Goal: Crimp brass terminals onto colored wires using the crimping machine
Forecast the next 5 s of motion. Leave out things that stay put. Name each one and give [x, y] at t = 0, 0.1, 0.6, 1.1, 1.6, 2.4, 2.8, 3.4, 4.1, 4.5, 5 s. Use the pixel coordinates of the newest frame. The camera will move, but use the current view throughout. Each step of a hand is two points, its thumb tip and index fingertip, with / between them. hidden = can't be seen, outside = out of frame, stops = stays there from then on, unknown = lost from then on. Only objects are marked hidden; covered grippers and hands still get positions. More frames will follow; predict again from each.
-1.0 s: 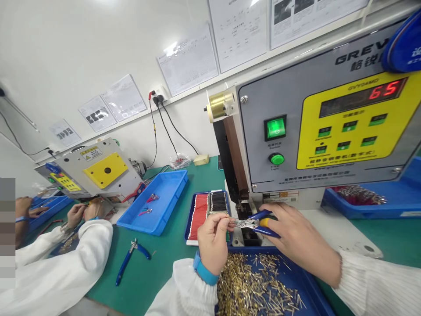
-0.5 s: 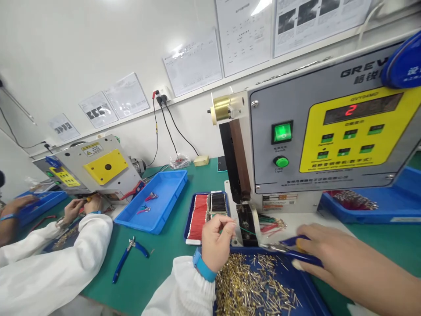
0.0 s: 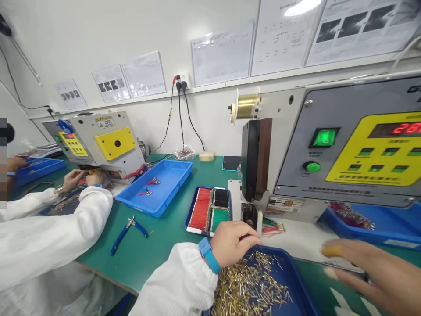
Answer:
green wire with brass terminal: [261, 240] [261, 244] [253, 233] [274, 226] [257, 201] [250, 202] [250, 202] [250, 202] [281, 220] [276, 215] [282, 222]
thin black wire: hidden hidden hidden hidden hidden hidden hidden hidden hidden [229, 194] [229, 205]
left hand: [261, 239]/[260, 241] [260, 238]/[260, 240] [254, 229]/[253, 233] [234, 190]/[235, 193] [236, 199]/[238, 203] [240, 199]/[240, 200] [241, 199]/[241, 200] [242, 200]/[241, 200] [232, 192]/[227, 199] [234, 202]/[233, 202] [225, 202]/[225, 206]
right hand: [315, 260]/[310, 252] [291, 252]/[283, 243] [253, 238]/[248, 229] [271, 221]/[264, 216] [262, 201]/[261, 207] [257, 199]/[261, 207] [257, 200]/[261, 208] [257, 201]/[259, 208] [289, 212]/[285, 215] [283, 217]/[282, 223] [283, 219]/[279, 223]

